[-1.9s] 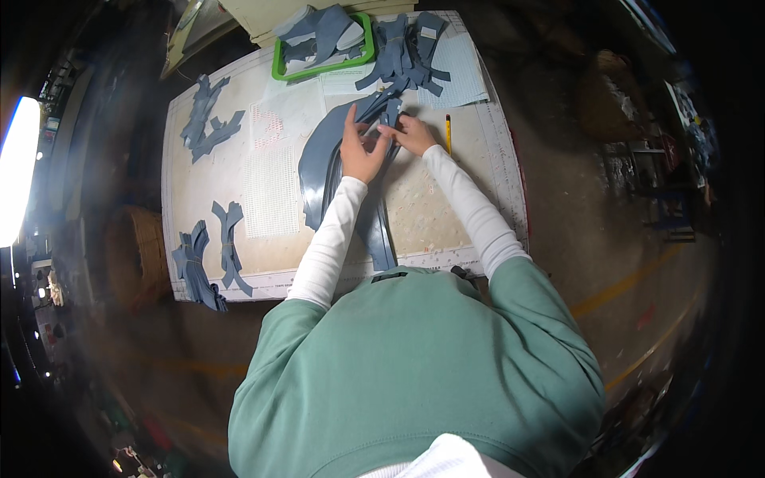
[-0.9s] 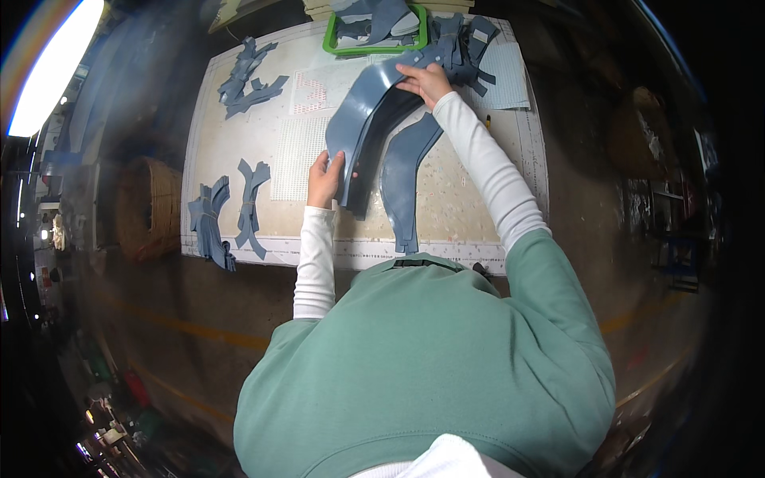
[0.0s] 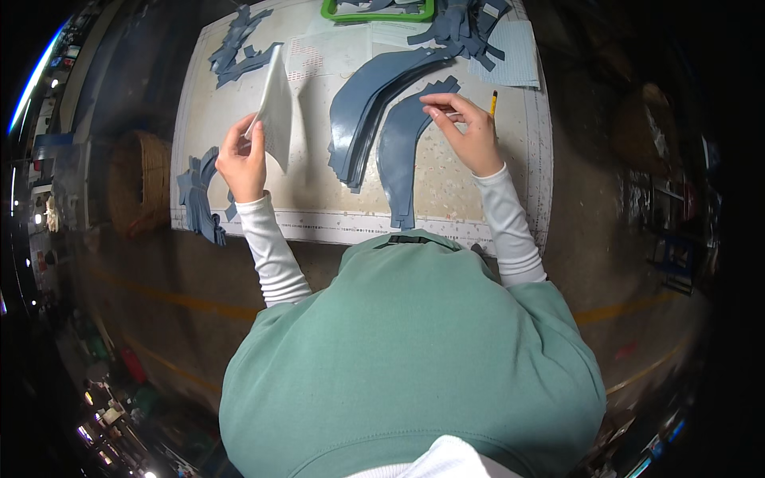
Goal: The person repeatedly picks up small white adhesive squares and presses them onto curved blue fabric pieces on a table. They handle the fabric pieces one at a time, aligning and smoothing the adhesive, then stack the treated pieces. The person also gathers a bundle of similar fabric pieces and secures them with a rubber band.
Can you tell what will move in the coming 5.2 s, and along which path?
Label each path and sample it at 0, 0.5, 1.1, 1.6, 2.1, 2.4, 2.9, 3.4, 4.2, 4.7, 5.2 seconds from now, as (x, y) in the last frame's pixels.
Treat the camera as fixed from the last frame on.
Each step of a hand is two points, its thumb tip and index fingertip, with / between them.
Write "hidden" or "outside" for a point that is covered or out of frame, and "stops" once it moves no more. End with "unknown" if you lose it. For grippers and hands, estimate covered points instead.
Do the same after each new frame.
sheet of white adhesive squares: (276, 110) (411, 173) (401, 165) (374, 163) (389, 168) (386, 166) (380, 175) (381, 175) (371, 172) (294, 161) (294, 161)
left hand: (263, 128)/(260, 121) (381, 126)/(385, 129) (378, 133)/(382, 133) (291, 120)/(283, 105) (383, 126)/(384, 121) (382, 134)/(382, 132) (384, 144)/(382, 145) (385, 148)/(383, 150) (347, 145)/(349, 145) (263, 117)/(261, 111) (440, 98)/(440, 89)
right hand: (430, 113)/(424, 100) (411, 126)/(409, 114) (404, 121)/(407, 116) (409, 131)/(421, 83) (408, 134)/(429, 81) (415, 129)/(418, 83) (413, 141)/(412, 93) (409, 147)/(412, 92) (404, 133)/(413, 84) (457, 94)/(457, 93) (450, 82)/(455, 84)

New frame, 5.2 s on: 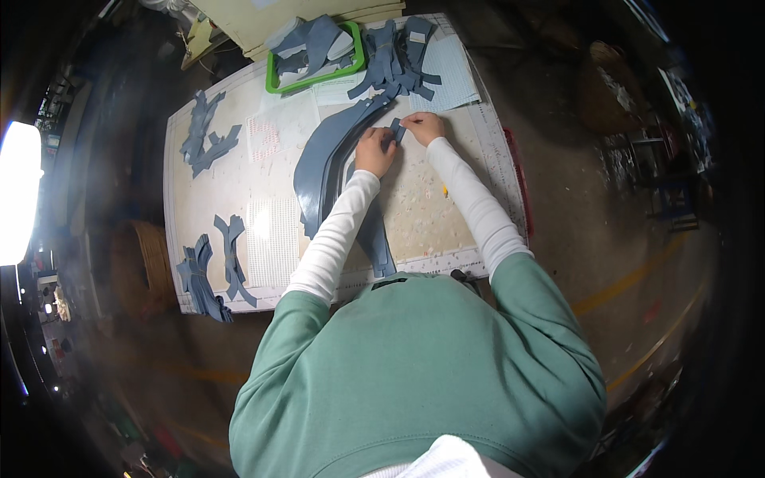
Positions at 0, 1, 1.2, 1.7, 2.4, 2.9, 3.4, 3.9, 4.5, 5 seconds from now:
left hand: (392, 142)/(389, 133) (393, 146)/(388, 134) (385, 144)/(379, 135) (375, 146)/(371, 138) (379, 146)/(376, 132) (397, 155)/(384, 143) (371, 149)/(371, 136) (392, 160)/(380, 147) (375, 151)/(367, 139) (374, 156)/(374, 149)
right hand: (399, 122)/(404, 122) (403, 127)/(405, 127) (393, 129)/(396, 128) (382, 135)/(388, 133) (411, 128)/(415, 117) (405, 132)/(406, 118) (390, 134)/(393, 123) (398, 136)/(403, 122) (399, 129)/(403, 113) (384, 139)/(382, 122)

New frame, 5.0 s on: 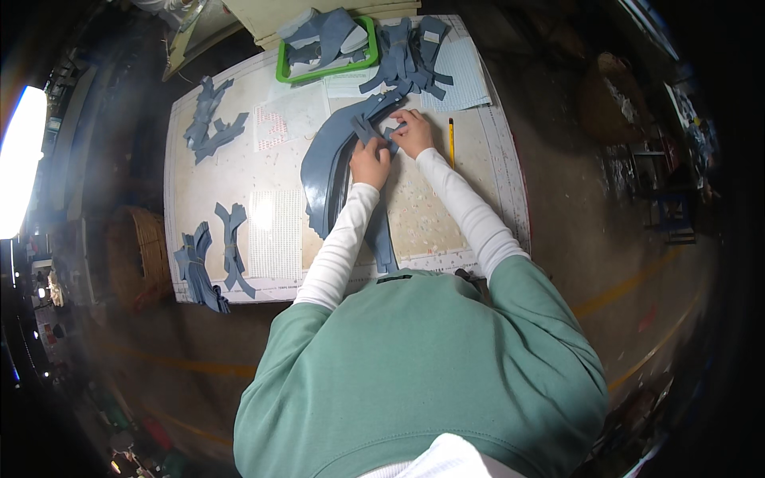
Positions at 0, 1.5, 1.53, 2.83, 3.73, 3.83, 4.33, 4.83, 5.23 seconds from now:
thick stack of curved blue fabric pieces: (325, 151) (325, 151) (325, 151) (325, 151) (332, 150) (329, 152) (346, 155) (345, 163) (306, 158)
thin stack of curved blue fabric pieces: (379, 215) (371, 194) (371, 194) (344, 168) hidden hidden hidden hidden hidden
left hand: (382, 151)/(383, 144) (362, 172)/(359, 163) (355, 180)/(356, 178) (305, 170)/(308, 151) (307, 165)/(287, 160) (301, 138)/(294, 142) (334, 136)/(329, 141) (346, 160)/(338, 147) (296, 161)/(308, 160)
right hand: (393, 135)/(392, 118) (435, 156)/(433, 141) (434, 167)/(432, 151) (359, 160)/(348, 150) (371, 111)/(389, 120) (369, 118)/(385, 129) (347, 150)/(352, 157) (346, 152)/(348, 160) (368, 144)/(364, 143)

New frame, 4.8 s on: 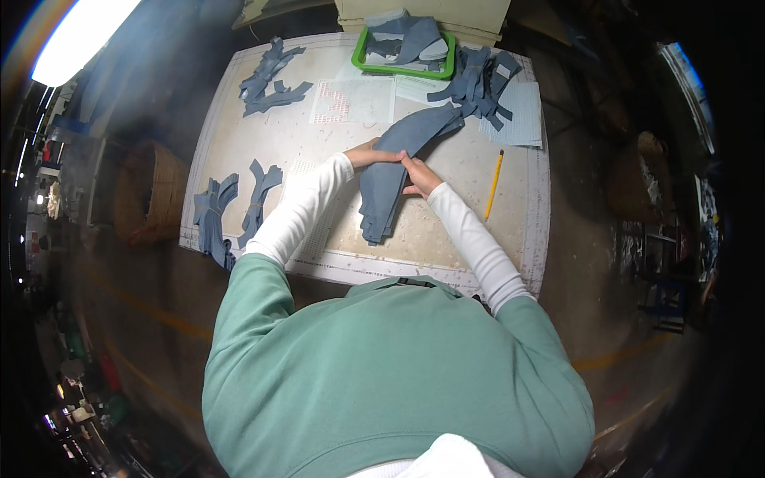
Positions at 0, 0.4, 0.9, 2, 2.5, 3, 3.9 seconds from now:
thick stack of curved blue fabric pieces: (392, 161) (362, 143) (267, 151) (362, 172) (339, 220) (276, 196) (380, 192)
yellow rubber band: hidden hidden hidden (497, 172) (352, 197) (285, 188) (387, 188)
yellow rubber band: (415, 187) (415, 187) (415, 187) (415, 187) (414, 188) (412, 189) (419, 202)
left hand: (399, 157)/(390, 145) (356, 142)/(364, 145) (249, 168)/(287, 152) (334, 202)/(367, 187) (329, 209)/(347, 206) (255, 204)/(286, 190) (358, 192)/(385, 188)
right hand: (399, 150)/(396, 159) (419, 150)/(415, 148) (369, 134)/(371, 128) (499, 178)/(474, 118) (396, 210)/(373, 197) (413, 186)/(418, 184) (420, 202)/(433, 192)

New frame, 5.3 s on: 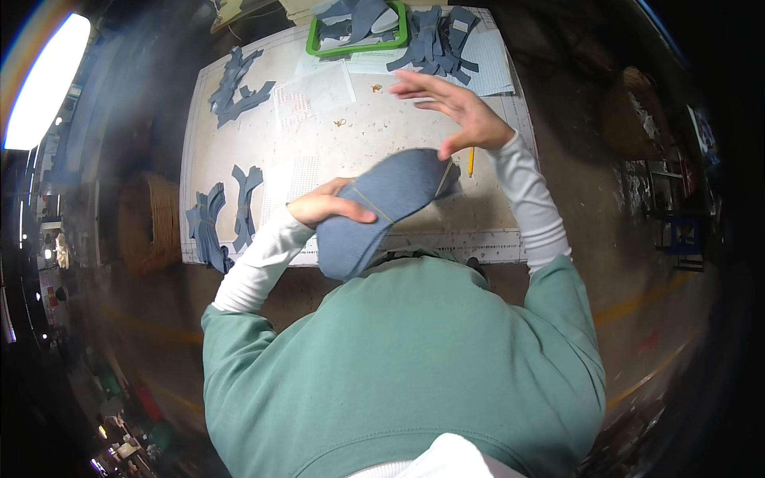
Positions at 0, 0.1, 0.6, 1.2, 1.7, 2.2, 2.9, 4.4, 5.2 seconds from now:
thick stack of curved blue fabric pieces: (377, 201) (377, 208) (290, 169) (320, 186) (204, 232) (126, 217) (179, 221) stops
small bundle of blue fabric strips: (244, 206) (244, 206) (244, 206) (244, 206) (244, 206) (244, 206) (244, 206) (329, 181) (314, 177)
yellow rubber band: (365, 198) (379, 191) (286, 163) (311, 180) (201, 230) (125, 210) hidden hidden hidden
yellow rubber band: (445, 177) (387, 199) (289, 163) (318, 177) (209, 226) (127, 209) hidden hidden hidden
left hand: (367, 217)/(378, 197) (381, 214)/(388, 203) (274, 174)/(294, 160) (272, 223)/(314, 202) (191, 297)/(217, 272) (123, 254)/(138, 233) (189, 251)/(184, 252) (323, 166)/(335, 168) (299, 153)/(305, 156)
right hand: (434, 160)/(398, 70) (399, 203)/(345, 130) (422, 135)/(406, 142) (315, 131)/(310, 131) (235, 202)/(235, 201) (336, 214)/(333, 209) (340, 207)/(333, 210) (334, 192)/(336, 180) (387, 142)/(390, 134)

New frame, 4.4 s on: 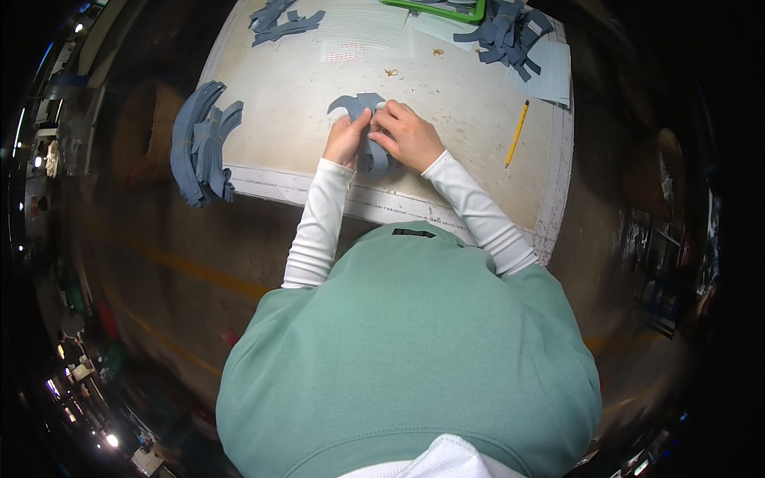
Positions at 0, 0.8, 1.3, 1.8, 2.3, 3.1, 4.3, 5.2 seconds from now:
small bundle of blue fabric strips: (368, 125) (352, 117) (374, 128) (368, 132) (379, 146) (379, 146) (373, 119) (374, 119)
curved blue fabric strip: hidden hidden hidden hidden (409, 115) (410, 142) stops
curved blue fabric strip: hidden hidden hidden hidden (402, 102) (489, 103) (421, 148) (421, 148)
yellow pencil: (516, 134) (516, 134) (516, 134) (518, 128) (528, 123) stops
left hand: (366, 109)/(377, 115) (343, 88)/(346, 94) (380, 130)/(354, 134) (351, 127)/(343, 131) (407, 98)/(411, 79) (410, 131)/(417, 112) (378, 135)/(361, 122) (379, 137)/(356, 124)
right hand: (373, 138)/(378, 127) (436, 106)/(442, 100) (388, 153)/(394, 144) (469, 141)/(482, 119) (436, 134)/(432, 125) (500, 113)/(498, 105) (458, 140)/(456, 129) (453, 160)/(461, 138)

